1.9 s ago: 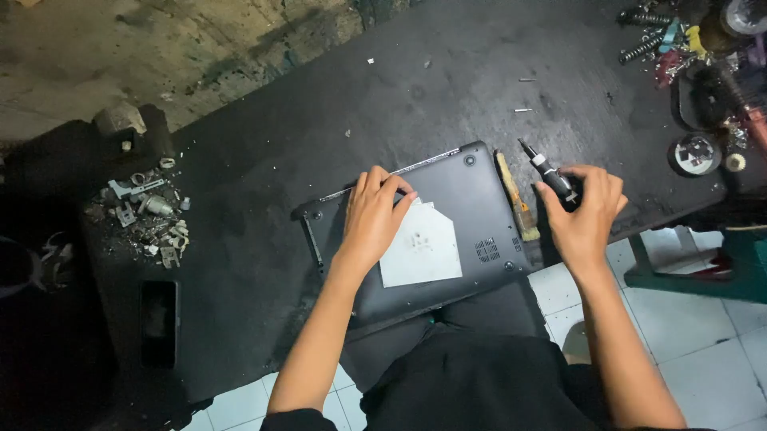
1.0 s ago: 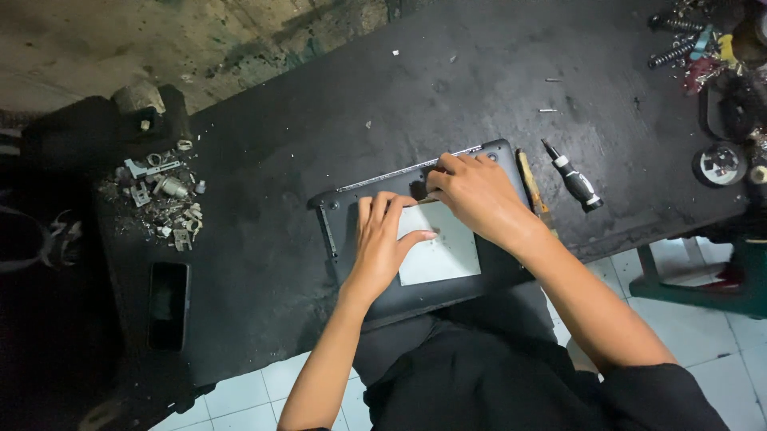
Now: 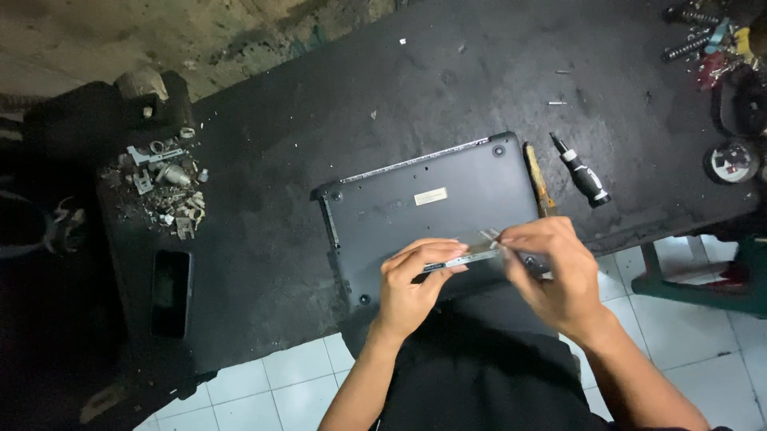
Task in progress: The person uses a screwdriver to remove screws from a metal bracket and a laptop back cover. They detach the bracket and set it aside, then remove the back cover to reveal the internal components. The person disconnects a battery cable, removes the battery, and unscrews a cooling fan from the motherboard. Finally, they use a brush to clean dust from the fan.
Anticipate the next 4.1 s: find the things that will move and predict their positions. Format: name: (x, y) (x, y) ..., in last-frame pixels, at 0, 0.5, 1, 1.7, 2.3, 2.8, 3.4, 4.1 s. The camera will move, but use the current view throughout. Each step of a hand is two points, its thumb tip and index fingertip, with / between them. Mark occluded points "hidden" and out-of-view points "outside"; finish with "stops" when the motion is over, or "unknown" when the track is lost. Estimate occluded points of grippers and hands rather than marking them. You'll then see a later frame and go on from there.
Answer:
black and silver screwdriver: (581, 172) (581, 172) (581, 172) (581, 172) (581, 172) (581, 172) (581, 172) (633, 162)
left hand: (465, 261)/(463, 255) (470, 269)/(467, 253) (469, 267)/(467, 254) (467, 271)/(443, 273) (465, 253)/(455, 248) stops
right hand: (504, 245)/(504, 243) (511, 246)/(513, 230) (478, 261)/(487, 253) (506, 282)/(514, 284) (467, 252)/(465, 249) (473, 256)/(471, 247) (497, 245)/(512, 205) (631, 176)/(647, 175)

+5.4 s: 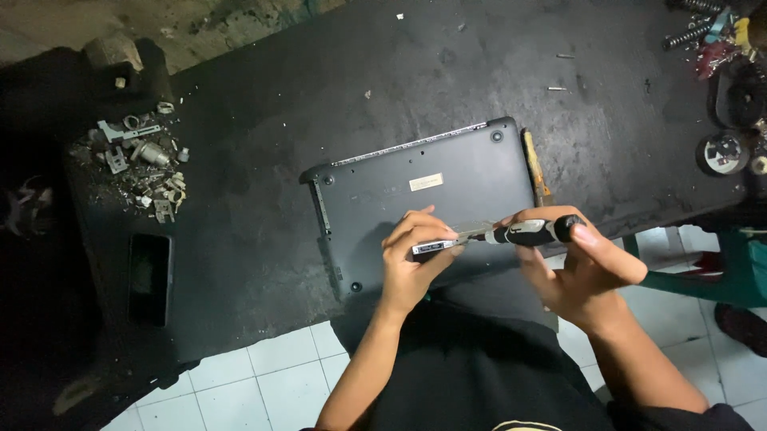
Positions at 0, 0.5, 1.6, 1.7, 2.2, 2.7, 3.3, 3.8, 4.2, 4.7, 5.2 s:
black and silver screwdriver: (525, 232) (512, 241) (503, 248) (503, 241) (506, 240) (505, 240) (508, 245) (509, 248) (507, 252) (520, 259) (563, 307)
silver optical drive: (460, 237) (458, 238) (456, 237) (456, 237) (457, 237) (456, 236) (456, 235) (457, 237) (455, 237) (455, 242) (469, 262)
left hand: (461, 246)/(453, 240) (465, 243)/(456, 238) (459, 238)/(456, 234) (462, 239)/(455, 234) (461, 239)/(456, 234) (457, 236)/(455, 232) (461, 239)/(457, 233) (460, 238)/(456, 232) (459, 237)/(457, 231) (459, 244)/(459, 236) (471, 268)/(474, 255)
right hand: (523, 241)/(576, 244) (507, 257)/(539, 238) (493, 252)/(514, 250) (495, 248)/(507, 243) (484, 250)/(528, 240) (487, 246)/(521, 244) (487, 247)/(519, 241) (486, 245)/(512, 249) (507, 257)/(475, 218) (556, 271)/(486, 249) (614, 334)/(517, 282)

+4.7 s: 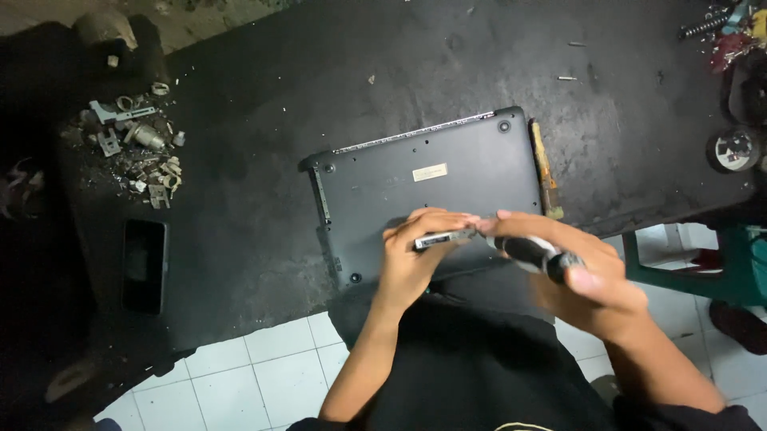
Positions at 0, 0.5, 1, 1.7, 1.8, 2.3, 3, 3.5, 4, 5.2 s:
black and silver screwdriver: (530, 253) (576, 303) (620, 260) (554, 240) (554, 247) (548, 247) (575, 294) (577, 261) (562, 175) (602, 163)
silver optical drive: (460, 233) (476, 254) (479, 241) (478, 293) (477, 294) (488, 303) (473, 265) (473, 262) (504, 246) (392, 64)
left hand: (464, 236)/(464, 227) (477, 260)/(480, 247) (481, 249)/(479, 233) (483, 300)/(475, 285) (484, 301)/(477, 287) (489, 315)/(476, 292) (482, 303)/(431, 207) (472, 294)/(423, 199) (434, 249)/(436, 239) (373, 66)/(365, 64)
right hand: (568, 265)/(493, 242) (631, 332)/(525, 276) (556, 253)/(537, 233) (503, 290)/(504, 277) (504, 292)/(504, 281) (506, 310)/(509, 276) (492, 310)/(514, 289) (516, 298)/(528, 286) (561, 231)/(540, 239) (582, 177)/(620, 145)

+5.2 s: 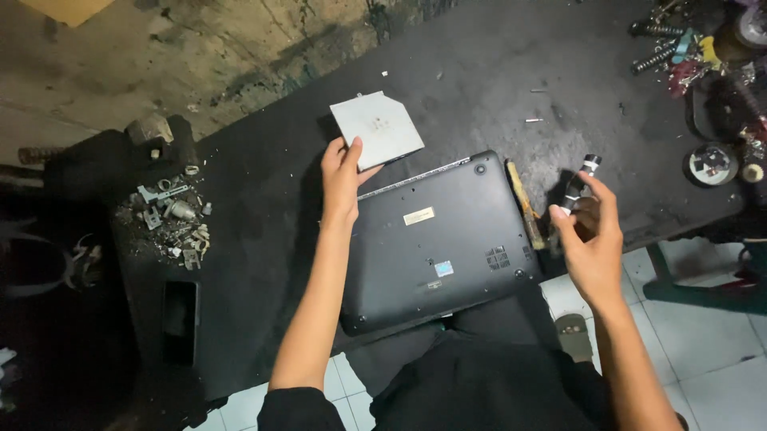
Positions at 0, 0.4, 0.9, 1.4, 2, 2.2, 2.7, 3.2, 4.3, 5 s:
black and silver screwdriver: (574, 194) (577, 185) (545, 186) stops
wooden-handled brush: (525, 206) (525, 206) (525, 206) (514, 186) (334, 206) (326, 333) (394, 326) (410, 268) (433, 317) (516, 145)
left hand: (357, 135)/(353, 133) (371, 149)/(340, 132) (355, 203)/(355, 187) (370, 268)/(356, 240) (285, 332)/(290, 332) (278, 332)/(283, 333) (324, 267)/(322, 256) (361, 258)/(354, 238) stops
right hand: (556, 209)/(585, 177) (566, 199)/(586, 162) (545, 199)/(559, 195) (513, 188)/(527, 201) (338, 215)/(336, 197) (336, 344)/(331, 333) (401, 350)/(403, 335) (422, 296)/(422, 279) (434, 344)/(448, 343) (512, 140)/(520, 141)

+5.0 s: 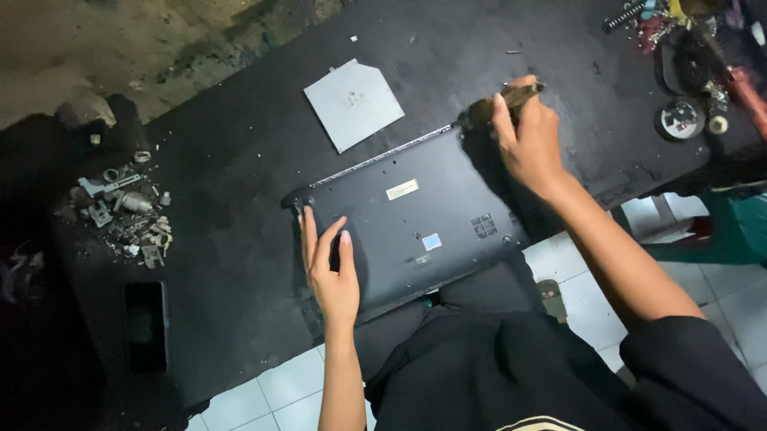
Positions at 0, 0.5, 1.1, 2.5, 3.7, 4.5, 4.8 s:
black laptop back cover: (411, 219) (411, 219) (411, 219) (411, 219) (268, 26) outside outside
wooden-handled brush: (503, 103) (357, 281) (295, 201) (505, 153) stops
left hand: (344, 235)/(345, 218) (289, 271)/(291, 263) (262, 319)/(267, 309) (305, 237)/(310, 222) (176, 123)/(169, 116) (187, 26)/(181, 21) (196, 32)/(182, 27)
right hand: (499, 98)/(506, 100) (364, 305)/(370, 301) (298, 213)/(306, 206) (436, 234)/(436, 179) (462, 204)/(458, 200) (454, 208)/(453, 206) (456, 212)/(456, 208)

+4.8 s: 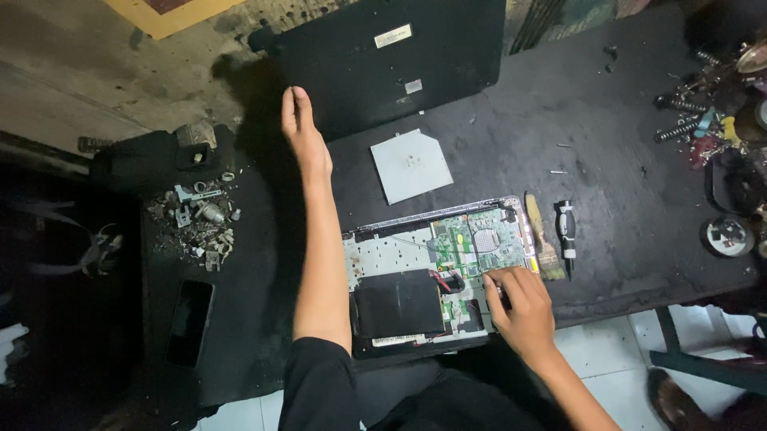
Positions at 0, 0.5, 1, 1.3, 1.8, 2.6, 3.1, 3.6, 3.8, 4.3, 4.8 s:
black laptop back cover: (392, 55) (393, 58) (404, 84) stops
left hand: (299, 95)/(288, 87) (304, 92)/(296, 84) (299, 97)/(281, 83) (344, 169)/(346, 165) (424, 301)/(429, 279) (422, 297)/(426, 281) (445, 286)/(442, 270) (449, 294)/(447, 266) (447, 293)/(446, 268) (444, 295)/(445, 267) (448, 289)/(442, 266)
right hand: (487, 282)/(487, 278) (486, 282)/(487, 278) (487, 282)/(488, 278) (486, 279)/(485, 278) (582, 231)/(594, 218) (543, 243)/(551, 235) (455, 274)/(456, 269) (454, 273)/(461, 272) (451, 271)/(463, 272) (454, 273)/(459, 273) (452, 274)/(456, 271)

